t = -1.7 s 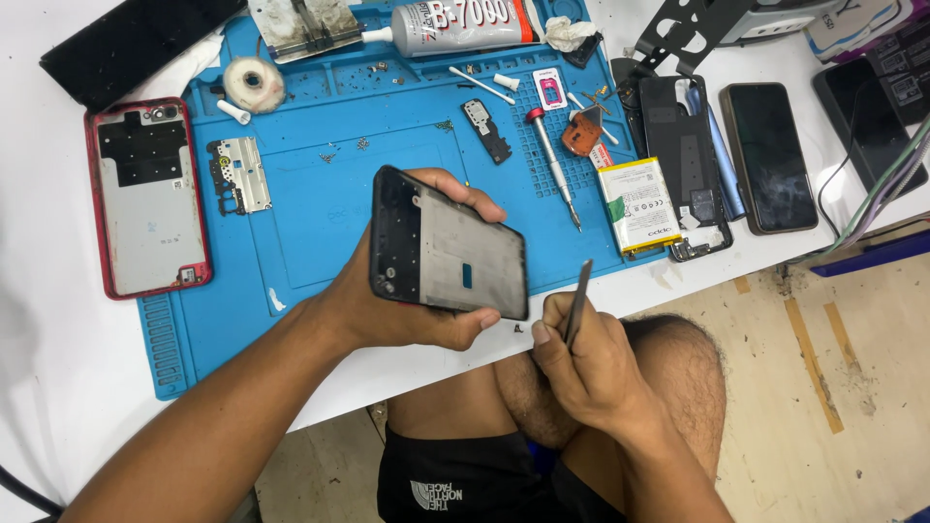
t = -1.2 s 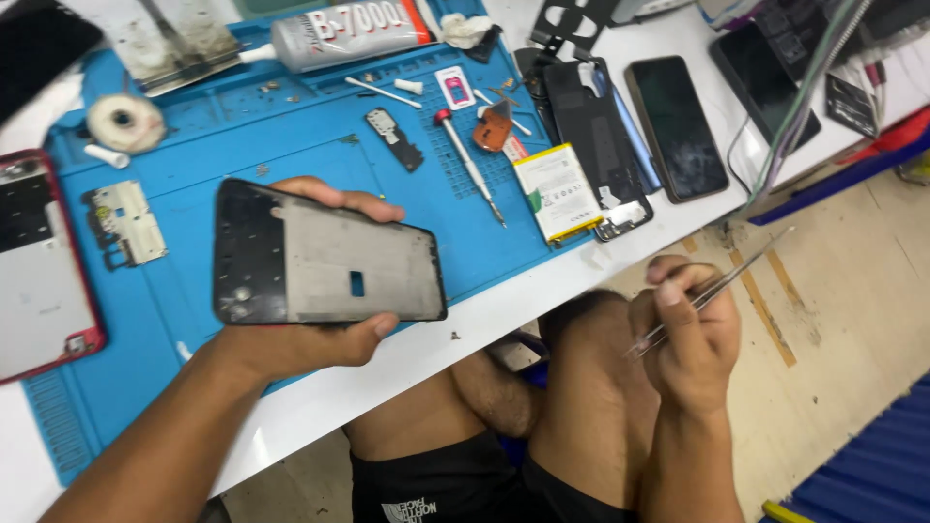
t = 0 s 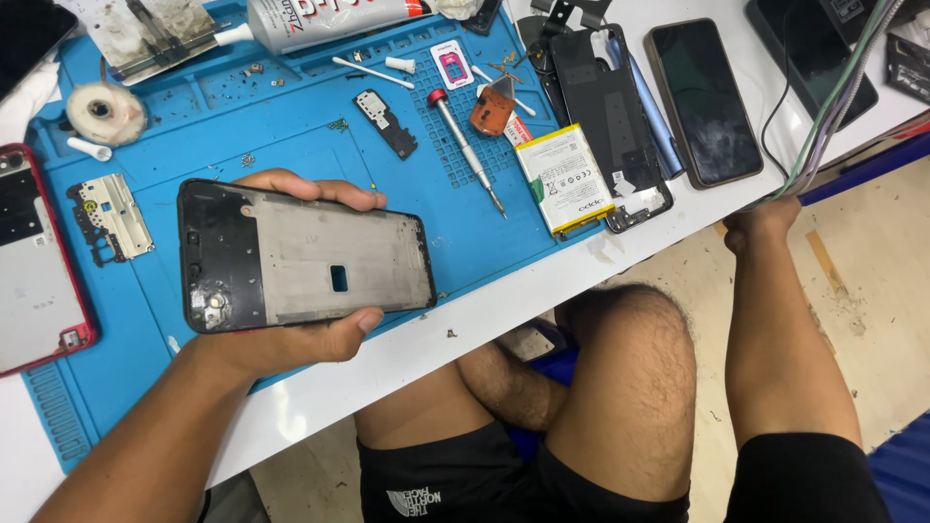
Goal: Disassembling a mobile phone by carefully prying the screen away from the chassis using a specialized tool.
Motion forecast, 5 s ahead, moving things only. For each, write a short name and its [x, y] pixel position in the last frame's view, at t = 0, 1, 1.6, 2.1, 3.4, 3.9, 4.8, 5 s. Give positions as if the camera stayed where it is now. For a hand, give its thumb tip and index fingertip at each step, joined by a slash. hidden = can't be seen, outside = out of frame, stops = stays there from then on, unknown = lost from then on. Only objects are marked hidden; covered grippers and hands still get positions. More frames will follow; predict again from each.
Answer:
black and grey phone chassis: [305, 259] [328, 270] [325, 268] [357, 312] [373, 343] [379, 345] [374, 307] [362, 293]
metal tweezers: hidden [552, 338] [535, 339] [543, 341] [546, 337] [550, 333] [517, 359] [510, 358]
left hand: [371, 314]/[313, 199] [387, 321]/[328, 213] [384, 322]/[325, 212] [415, 343]/[359, 248] [406, 341]/[393, 290] [417, 344]/[404, 295] [435, 337]/[376, 251] [425, 327]/[362, 225]
right hand: [772, 199]/[776, 210] [483, 304]/[497, 310] [468, 301]/[488, 311] [472, 300]/[492, 313] [476, 299]/[494, 306] [479, 300]/[495, 301] [462, 308]/[475, 314] [461, 306]/[476, 317]

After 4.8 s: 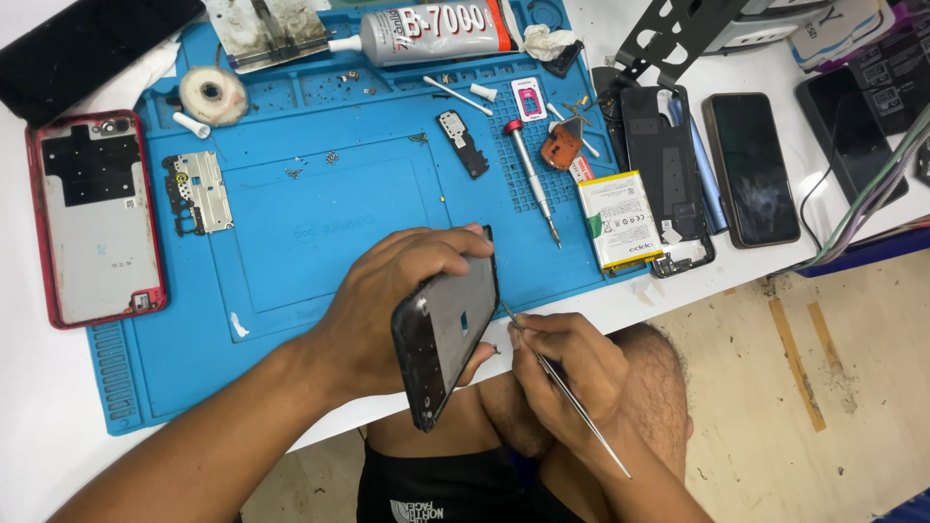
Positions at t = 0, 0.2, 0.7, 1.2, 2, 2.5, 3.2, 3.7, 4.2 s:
black and grey phone chassis: [448, 323] [438, 307] [426, 290] [425, 286] [419, 277] stops
metal tweezers: [568, 392] [560, 390] [555, 391] [550, 381] [560, 379] [562, 375] [548, 376] [563, 380] [562, 376]
left hand: [496, 359]/[464, 271] [488, 349]/[453, 244] [480, 332]/[440, 229] [478, 330]/[439, 225] [467, 331]/[433, 224] stops
right hand: [518, 334]/[530, 343] [517, 332]/[531, 345] [513, 328]/[525, 339] [512, 321]/[521, 332] [513, 327]/[524, 335] [513, 323]/[529, 332] [506, 315]/[520, 330] [514, 326]/[526, 330] [515, 320]/[529, 324]

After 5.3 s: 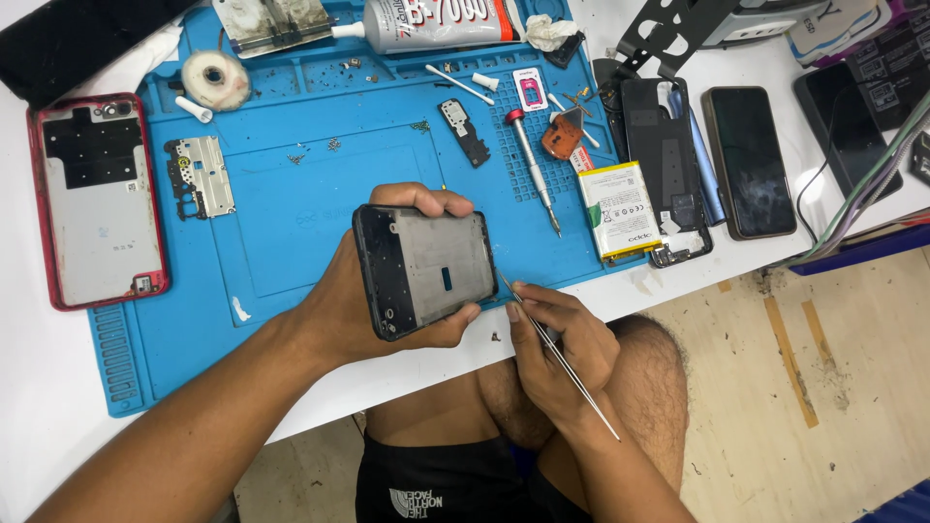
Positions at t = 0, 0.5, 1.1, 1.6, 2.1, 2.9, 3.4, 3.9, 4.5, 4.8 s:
black and grey phone chassis: [424, 267] [428, 299] [429, 311] [434, 313] [429, 307] [426, 295] [428, 310] [440, 321] [439, 324] [430, 313]
metal tweezers: [562, 360] [681, 340] [602, 268] [492, 330] [842, 401] [893, 334] [685, 314] [610, 285] [512, 304] [600, 295]
left hand: [471, 317]/[440, 212] [482, 348]/[444, 241] [476, 359]/[443, 253] [481, 364]/[454, 260] [474, 356]/[444, 251] [475, 347]/[438, 241] [477, 363]/[441, 255] [483, 376]/[460, 267] [485, 374]/[467, 266] [479, 365]/[445, 252]
right hand: [515, 302]/[528, 309] [600, 305]/[578, 291] [519, 297]/[522, 308] [526, 313]/[530, 313] [787, 338]/[756, 346] [851, 299]/[847, 280] [566, 313]/[554, 296] [527, 289]/[525, 303] [514, 303]/[519, 295] [561, 285]/[554, 303]

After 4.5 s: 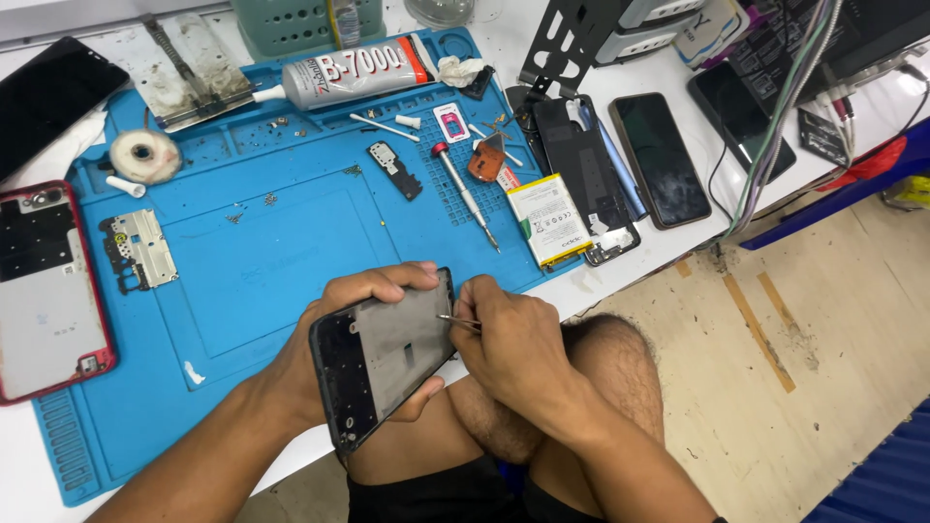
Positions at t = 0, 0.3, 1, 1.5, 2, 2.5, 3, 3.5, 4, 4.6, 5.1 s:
black and grey phone chassis: [384, 353] [372, 345] [357, 333] [352, 337] [361, 343] [366, 300] [370, 306] [372, 296] [367, 291] [369, 286] [366, 294]
metal tweezers: [465, 323] [542, 301] [862, 327] [786, 304] [613, 302] [559, 296] [537, 306] [527, 314] [526, 314] [522, 315] [522, 331]
left hand: [438, 393]/[400, 295] [429, 386]/[376, 286] [413, 375]/[358, 275] [411, 374]/[355, 280] [416, 383]/[366, 285] [421, 341]/[365, 250] [429, 345]/[377, 247] [431, 350]/[334, 197] [421, 347]/[343, 207] [412, 350]/[337, 203] [410, 331]/[360, 238]
right hand: [467, 321]/[471, 313] [506, 297]/[502, 315] [851, 285]/[851, 302] [807, 283]/[797, 262] [555, 292]/[520, 288] [489, 285]/[504, 297] [477, 294]/[488, 290] [480, 308]/[486, 297] [470, 309]/[482, 294] [471, 311]/[480, 295] [472, 304]/[484, 303]

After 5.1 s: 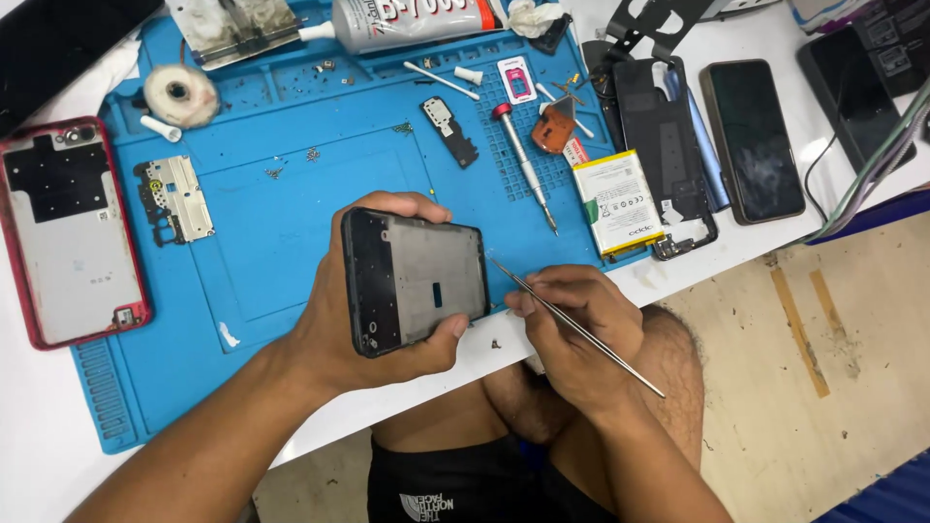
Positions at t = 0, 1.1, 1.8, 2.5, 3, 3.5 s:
metal tweezers: [580, 330] [560, 329] [561, 329] [537, 339] [543, 341] [538, 329]
right hand: [525, 293]/[540, 294] [513, 291]/[524, 290] [518, 292]/[529, 294] [499, 289]/[512, 299] [511, 294]/[519, 306] [501, 287]/[514, 297]

